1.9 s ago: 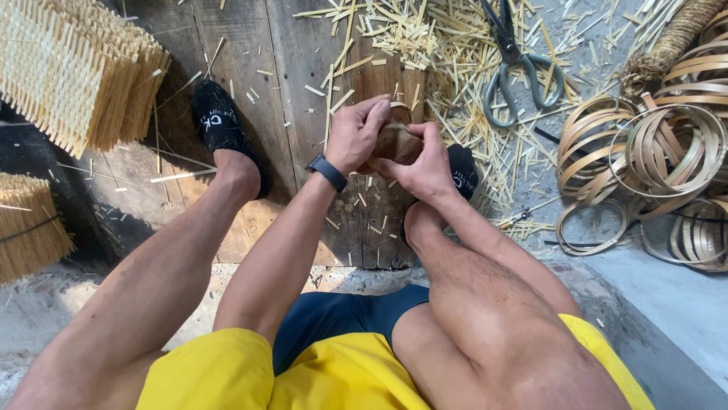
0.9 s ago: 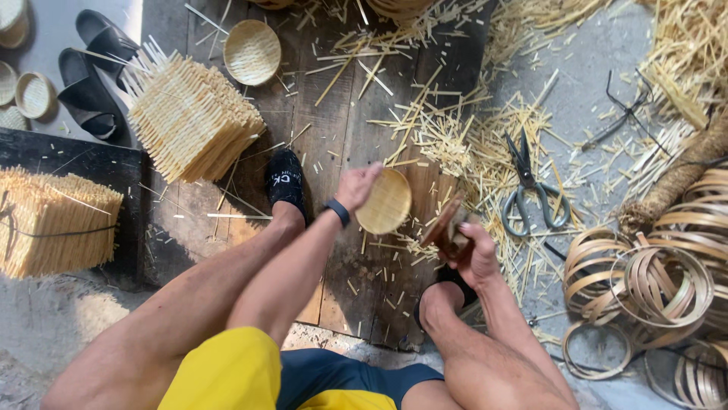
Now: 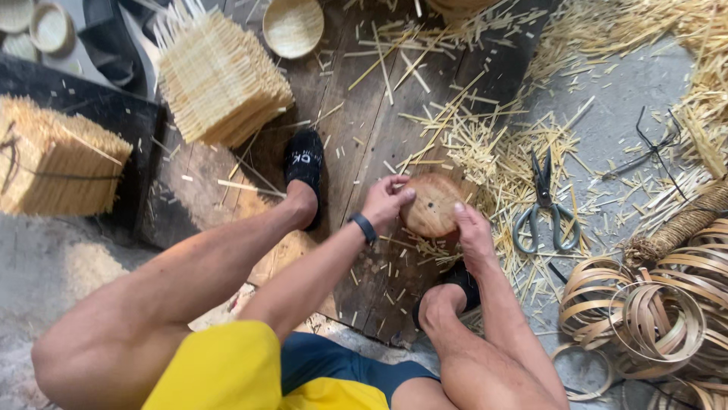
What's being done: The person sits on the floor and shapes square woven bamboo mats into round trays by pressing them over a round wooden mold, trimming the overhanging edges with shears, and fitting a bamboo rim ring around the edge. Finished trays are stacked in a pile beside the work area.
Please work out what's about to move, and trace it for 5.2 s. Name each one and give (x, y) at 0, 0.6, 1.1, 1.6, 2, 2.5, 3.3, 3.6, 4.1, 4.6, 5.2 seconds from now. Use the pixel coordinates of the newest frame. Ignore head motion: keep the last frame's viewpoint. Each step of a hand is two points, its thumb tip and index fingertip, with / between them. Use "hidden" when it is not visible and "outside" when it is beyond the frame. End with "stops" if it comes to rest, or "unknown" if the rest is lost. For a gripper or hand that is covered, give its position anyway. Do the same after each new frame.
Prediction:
round wooden mold with handle: (432, 205) (417, 191) (417, 191) (417, 191) hidden hidden hidden hidden hidden hidden hidden
woven bamboo mat for a tray: (207, 74) (219, 72) (240, 80) (221, 72) (428, 168) (423, 172) (427, 178) stops
bamboo rim ring: hidden hidden hidden hidden hidden hidden (667, 320) (680, 327) (489, 267) (485, 210) (455, 207)
left hand: (415, 189)/(412, 176) (223, 107)/(222, 107) (264, 125)/(265, 126) (254, 44)/(248, 53) (392, 226)/(409, 210) (388, 175)/(383, 168) (368, 159)/(349, 136) (403, 141)/(395, 119) (497, 160)/(476, 216) (446, 141)/(457, 162) (449, 140)/(424, 155)
right hand: (457, 207)/(448, 201) (453, 223)/(445, 227) (451, 222)/(442, 226) (433, 206)/(432, 208) (453, 188)/(448, 188) (441, 191)/(449, 187) (685, 332)/(714, 350) (683, 302)/(688, 297) (496, 214)/(508, 214) (567, 207)/(534, 218) (512, 157)/(510, 193)

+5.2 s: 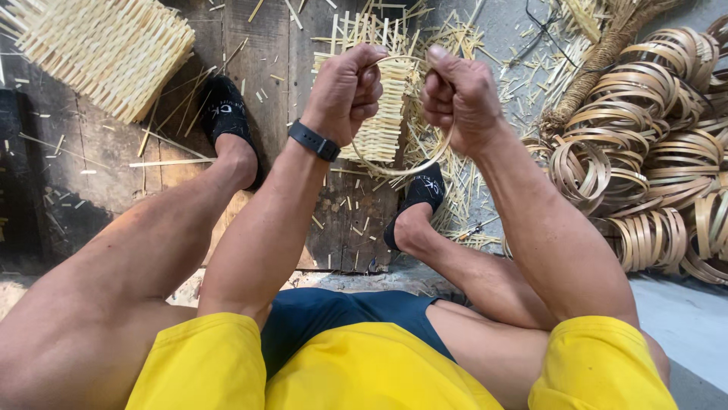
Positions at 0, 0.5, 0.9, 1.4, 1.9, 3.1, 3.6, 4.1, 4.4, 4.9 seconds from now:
round wooden mold with handle: hidden hidden hidden hidden hidden hidden hidden (383, 91) (369, 121) (376, 127)
woven bamboo mat for a tray: (370, 102) (370, 102) (370, 102) (370, 102) (370, 102) (368, 113) (360, 121) (382, 91) (367, 110) (370, 118)
bamboo rim ring: (400, 115) (372, 103) (356, 116) (353, 114) (356, 116) (364, 117) (360, 122) (366, 122) (370, 121) (372, 128)
large metal shears: (467, 101) (467, 101) (467, 101) (467, 101) (467, 101) (467, 101) (467, 101) (467, 101) (468, 98) (497, 151)
left hand: (378, 51)/(359, 71) (335, 81)/(334, 75) (321, 107)/(320, 102) (321, 99)/(317, 97) (327, 98)/(321, 92) (376, 76)/(370, 78) (375, 76)/(364, 88) (384, 120)/(375, 115) (352, 148)/(359, 139) (386, 152)/(369, 98)
right hand: (439, 50)/(445, 85) (410, 97)/(410, 93) (388, 110)/(390, 104) (388, 109)/(388, 104) (387, 110)/(390, 103) (358, 145)/(354, 165) (381, 99)/(387, 113) (570, 85)/(578, 80) (469, 135)/(483, 126) (500, 178)/(505, 170)

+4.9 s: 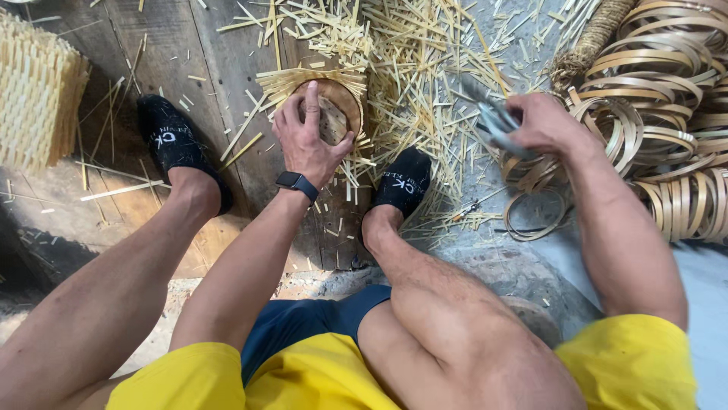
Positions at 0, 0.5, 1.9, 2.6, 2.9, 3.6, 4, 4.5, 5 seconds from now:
round wooden mold with handle: (331, 113) (327, 109) (340, 97) (319, 92) (326, 94) (329, 93) (325, 96) stops
woven bamboo mat for a tray: (322, 102) (321, 98) (337, 92) (313, 86) (322, 89) (326, 91) (320, 91) (327, 97) (325, 98)
bamboo rim ring: (328, 114) (326, 110) (338, 97) (328, 95) (323, 94) (326, 93) (322, 94) (329, 100) (326, 101)
large metal shears: (493, 114) (496, 18) (413, 84) (402, 85) (393, 81) (383, 69) (385, 78) (372, 76) (375, 78)
left hand: (349, 139)/(312, 83) (352, 130)/(303, 78) (323, 117)/(341, 70) (347, 98)/(291, 59) (341, 118)/(310, 72) (350, 123)/(333, 79) (340, 123)/(328, 78) (319, 130)/(339, 81) (334, 131)/(344, 93)
right hand: (497, 147)/(506, 134) (477, 33)/(482, 36) (439, 92)/(449, 87) (408, 104)/(439, 82) (428, 89)/(435, 85) (407, 90)/(424, 79) (405, 89)/(429, 83) (402, 91)/(422, 78) (408, 89)/(422, 75)

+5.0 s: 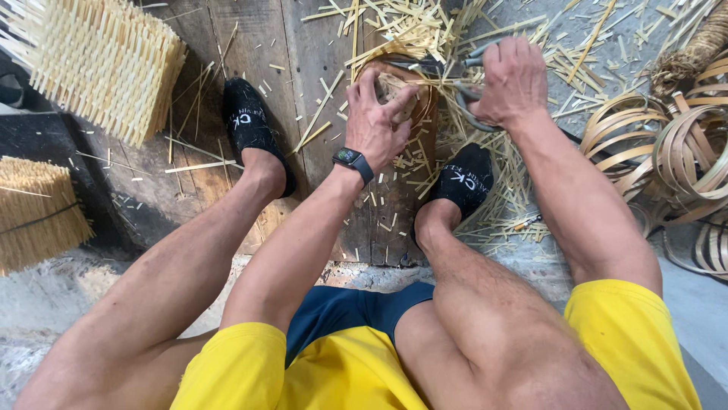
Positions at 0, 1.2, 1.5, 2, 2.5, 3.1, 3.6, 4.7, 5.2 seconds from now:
round wooden mold with handle: (396, 95) (399, 101) (391, 91) (388, 96) (411, 122) (404, 120) (406, 114) (432, 123) (429, 147)
woven bamboo mat for a tray: (395, 91) (399, 101) (391, 91) (388, 96) (411, 119) (404, 120) (406, 114) (391, 106) (361, 96)
bamboo rim ring: (396, 95) (399, 101) (391, 91) (388, 96) (411, 119) (404, 120) (406, 114) (391, 106) (361, 96)
large metal shears: (448, 73) (490, 57) (564, 102) (583, 57) (551, 39) stops
left hand: (400, 125)/(415, 87) (392, 140)/(412, 126) (416, 119)/(399, 81) (379, 58)/(357, 39) (419, 77)/(415, 70) (377, 111)/(381, 110) (381, 131)/(387, 129) (364, 72)/(376, 88) (312, 52)/(349, 65)
right hand: (481, 86)/(499, 72) (504, 74)/(531, 76) (545, 120)/(563, 125) (572, 70)/(582, 77) (439, 109)/(439, 103) (439, 121)/(439, 119) (431, 133)/(431, 136) (451, 113)/(432, 109) (447, 141)/(429, 134)

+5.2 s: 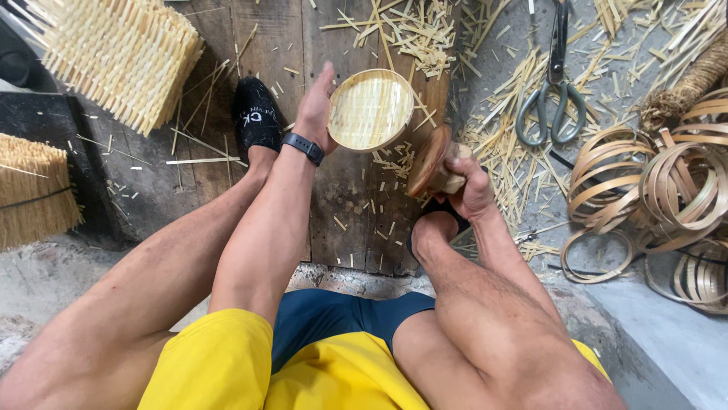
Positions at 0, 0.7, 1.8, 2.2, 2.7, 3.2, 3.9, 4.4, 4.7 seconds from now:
round wooden mold with handle: (436, 164) (442, 150) (419, 130) (395, 100) (394, 96) hidden hidden hidden hidden
woven bamboo mat for a tray: (371, 109) (365, 117) outside hidden hidden hidden hidden hidden hidden
bamboo rim ring: (371, 109) (365, 117) outside hidden hidden hidden hidden hidden hidden
square woven bamboo mat: (114, 55) (114, 55) (114, 55) (114, 55) (102, 20) (382, 80) (392, 97) (391, 111) (391, 111)
left hand: (329, 64)/(363, 80) (357, 72)/(351, 84) (402, 107)/(414, 120) (355, 66)/(347, 47) (158, 51)/(130, 23) (388, 146)/(406, 125) (359, 109)/(351, 100) (339, 114)/(313, 92) (307, 94)/(279, 74)
right hand: (453, 160)/(435, 152) (464, 142)/(445, 141) (450, 122)/(427, 107) (414, 102)/(422, 113) (431, 102)/(431, 92) (461, 93)/(441, 93) (423, 112)/(437, 103) (559, 125)/(578, 121) (657, 214)/(672, 214)

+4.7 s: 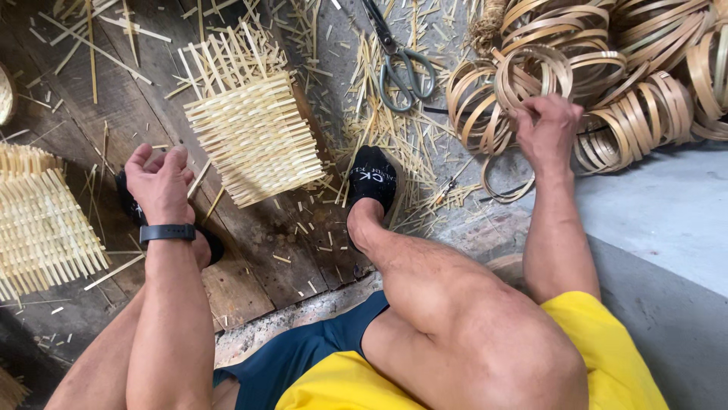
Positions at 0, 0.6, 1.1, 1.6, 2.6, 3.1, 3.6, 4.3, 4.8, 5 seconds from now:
bamboo rim ring: (535, 82) (597, 53) (311, 175) (292, 200) (221, 120) (214, 140) hidden hidden hidden hidden
thin bamboo rim ring: hidden (462, 79) (462, 79) (462, 79) (462, 79) (462, 79) (462, 79) (446, 71) (362, 137) (352, 123)
left hand: (180, 151)/(147, 147) (182, 119)/(160, 106) (272, 105)/(286, 83) (201, 68)/(245, 143) (146, 96)/(183, 104) (132, 95)/(183, 112) (205, 125)/(205, 121) (314, 121)/(302, 110) (318, 121)/(313, 98) (303, 113)/(293, 88)
right hand: (514, 109)/(523, 103) (622, 45)/(607, 51) (321, 148)/(307, 97) (260, 124)/(272, 123) (272, 55)/(258, 56) (261, 125)/(258, 103) outside (461, 21)/(467, 25) (521, 15)/(533, 3) (394, 99)/(393, 52)

